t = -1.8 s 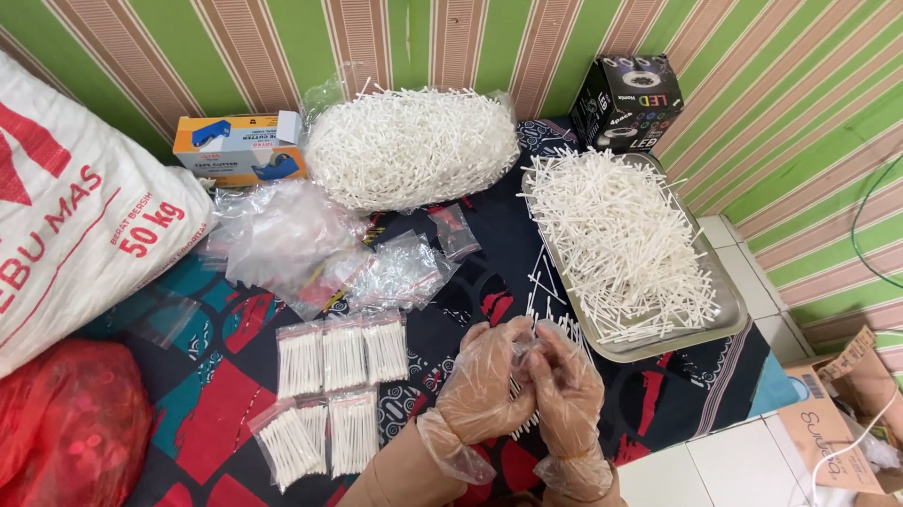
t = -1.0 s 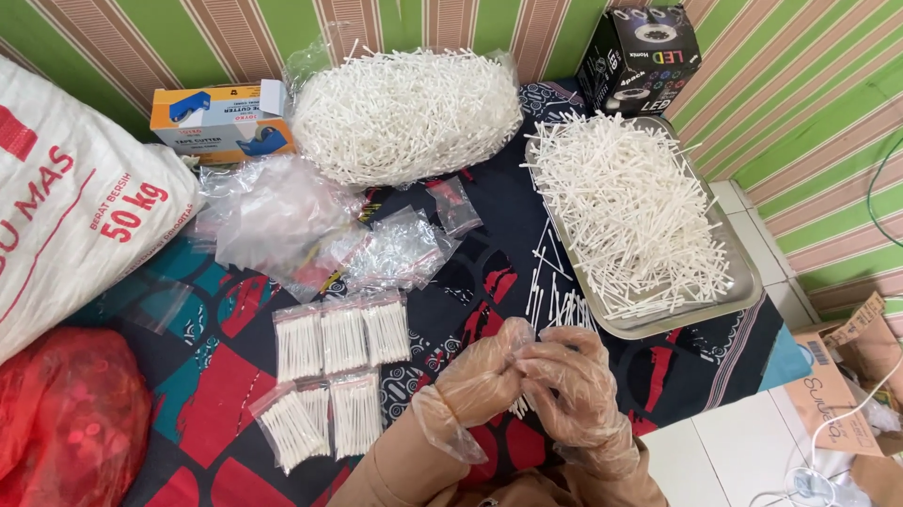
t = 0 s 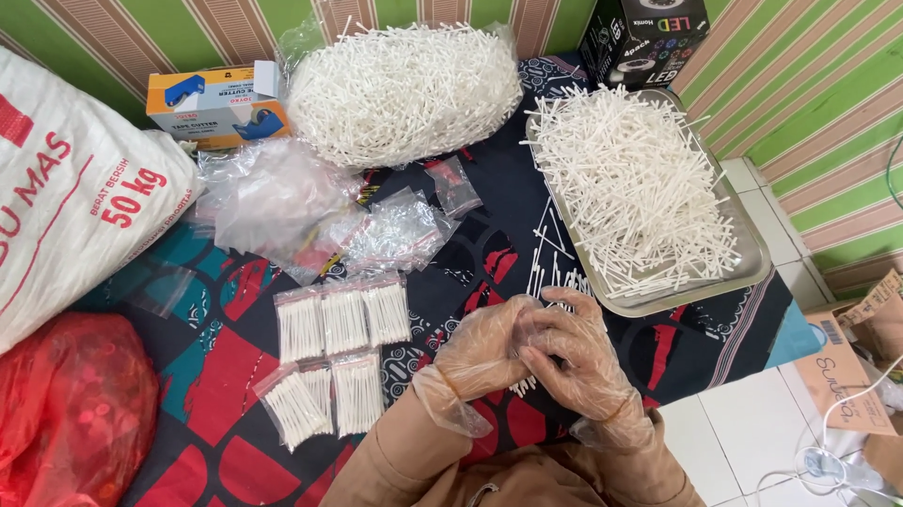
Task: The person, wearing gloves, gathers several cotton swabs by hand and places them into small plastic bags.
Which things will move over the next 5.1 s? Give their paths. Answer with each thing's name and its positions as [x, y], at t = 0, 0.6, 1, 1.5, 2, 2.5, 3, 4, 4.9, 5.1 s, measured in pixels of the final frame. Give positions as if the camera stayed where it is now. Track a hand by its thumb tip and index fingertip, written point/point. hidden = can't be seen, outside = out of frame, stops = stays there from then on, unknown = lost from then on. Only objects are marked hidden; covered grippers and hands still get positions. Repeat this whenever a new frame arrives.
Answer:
small clear zip bag: [525, 324] [521, 344] [496, 349] [489, 372] [487, 376] [496, 397] [476, 377] [487, 387] [471, 370] [486, 368]
white cotton swab: hidden hidden hidden hidden hidden hidden hidden hidden [539, 318] [556, 352]
left hand: [543, 361]/[538, 327] [527, 364]/[531, 338] [522, 354]/[507, 325] [508, 389]/[498, 352] [506, 388]/[497, 358] [532, 403]/[518, 381] [508, 388]/[490, 361] [515, 394]/[515, 359] [503, 372]/[489, 341] [516, 377]/[503, 340]
right hand: [521, 354]/[525, 356] [527, 366]/[514, 351] [526, 351]/[531, 336] [523, 344]/[529, 340] [537, 342]/[536, 322] [508, 407]/[512, 402] [523, 343]/[526, 335] [498, 386]/[503, 371] [540, 337]/[545, 304] [560, 354]/[577, 341]

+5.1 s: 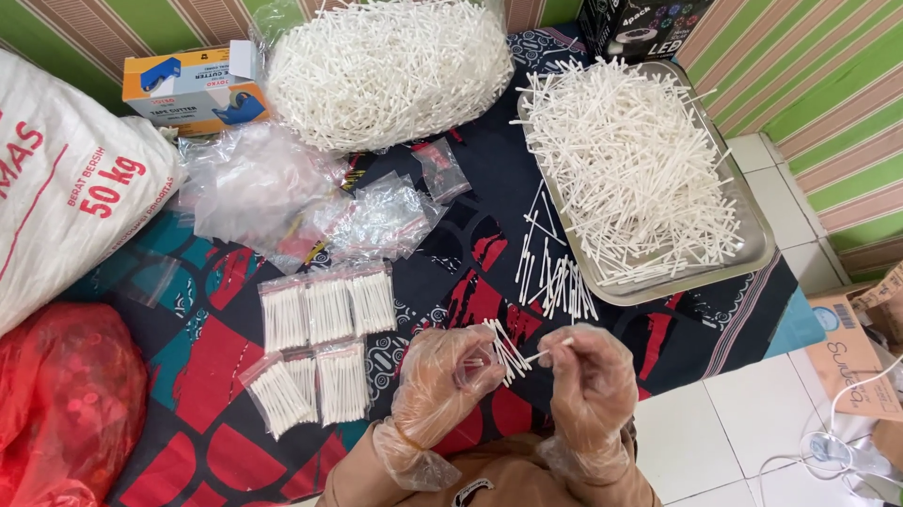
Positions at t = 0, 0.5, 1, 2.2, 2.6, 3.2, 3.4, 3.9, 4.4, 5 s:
small clear zip bag: [476, 366] [460, 364] [458, 360] [445, 359] [474, 366] [441, 356] [439, 357] [454, 360] [480, 373] [438, 359]
white cotton swab: hidden hidden hidden hidden hidden hidden hidden [509, 325] [517, 365] hidden
left hand: [506, 375]/[493, 337] [493, 365]/[478, 331] [488, 363]/[475, 329] [474, 358]/[464, 328] [501, 369]/[494, 336] [468, 352]/[458, 326] [468, 352]/[457, 325] [482, 359]/[473, 333] [510, 372]/[502, 346] [472, 355]/[453, 328]
right hand: [552, 352]/[569, 338] [511, 339]/[508, 325] [520, 337]/[518, 314] [512, 336]/[513, 327] [549, 350]/[564, 335] [499, 344]/[505, 330] [500, 340]/[508, 337] [517, 343]/[514, 321] [531, 368]/[547, 356] [505, 340]/[513, 340]

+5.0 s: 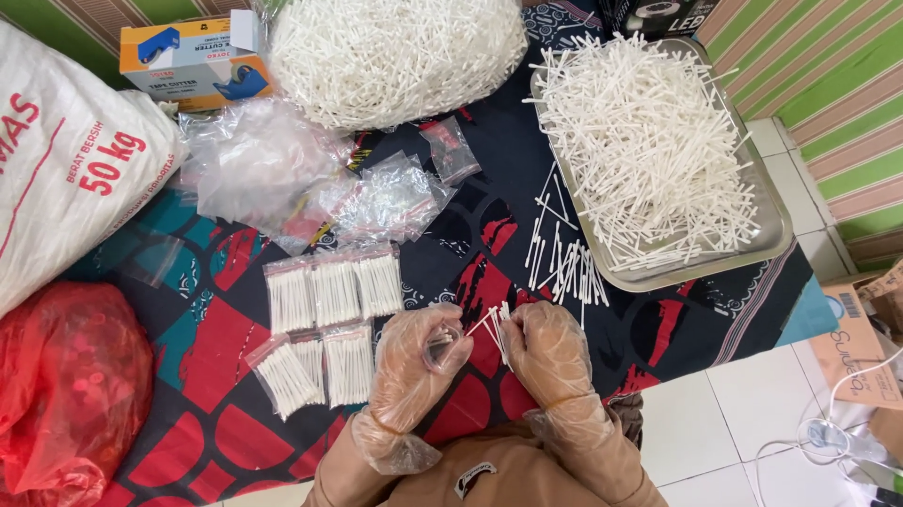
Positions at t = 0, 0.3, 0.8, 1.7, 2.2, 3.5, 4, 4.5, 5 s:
small clear zip bag: [443, 345] [451, 353] [478, 377] [424, 349] [437, 351] [455, 359] [475, 383] [447, 365] [457, 364]
white cotton swab: hidden [514, 312] [484, 369] hidden hidden hidden hidden hidden hidden
white cotton swab: hidden hidden hidden [467, 316] [473, 337] hidden hidden hidden hidden
white cotton swab: hidden hidden hidden hidden hidden [527, 300] [480, 378] hidden hidden
left hand: [477, 341]/[458, 314] [479, 350]/[470, 323] [511, 378]/[504, 349] [458, 338]/[444, 318] [473, 339]/[455, 317] [484, 357]/[475, 329] [506, 379]/[498, 352] [478, 362]/[467, 334] [490, 362]/[476, 335]
right hand: [510, 325]/[517, 325] [522, 323]/[523, 313] [497, 371]/[495, 359] [483, 314]/[485, 308] [510, 338]/[504, 328] [531, 322]/[528, 283] [488, 369]/[490, 361] [504, 317]/[513, 309] [532, 309]/[532, 283]

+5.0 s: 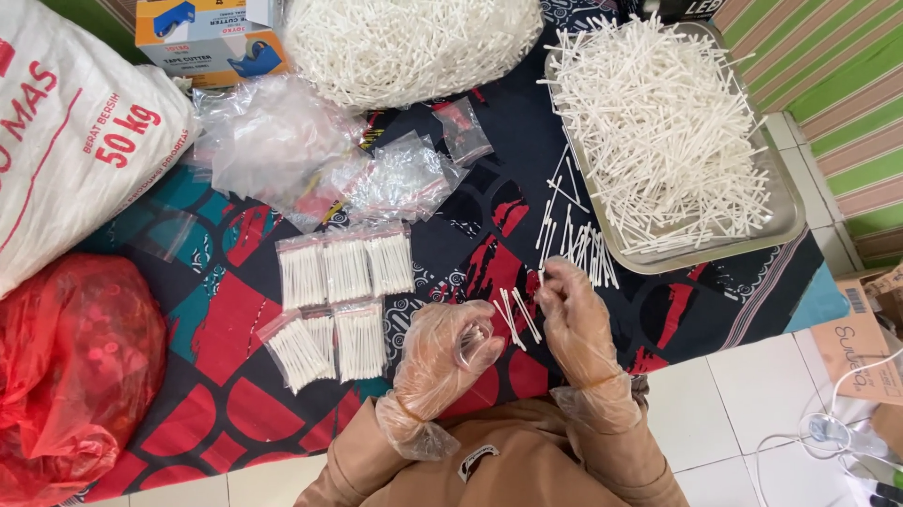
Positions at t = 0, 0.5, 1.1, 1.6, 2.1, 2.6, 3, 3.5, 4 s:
small clear zip bag: [473, 341] [488, 360] [471, 345] [482, 350] [472, 348] [479, 352] [493, 362] [480, 355] [480, 353]
white cotton swab: [542, 279] [491, 350] hidden hidden hidden hidden hidden hidden hidden
white cotton swab: hidden hidden hidden hidden [514, 298] [522, 287] [500, 353] hidden hidden
left hand: [505, 339]/[492, 312] [520, 354]/[514, 330] [503, 342]/[491, 314] [510, 352]/[500, 336] [502, 349]/[488, 325] [505, 349]/[496, 325] [515, 360]/[509, 337] [506, 354]/[499, 332] [503, 351]/[497, 328]
right hand: [546, 291]/[546, 266] [495, 353]/[499, 349] [525, 309]/[529, 305] [540, 336]/[563, 318] [524, 310]/[525, 297] [531, 302]/[531, 282] [508, 349]/[512, 338] [512, 312]/[521, 302] [512, 306]/[519, 311]

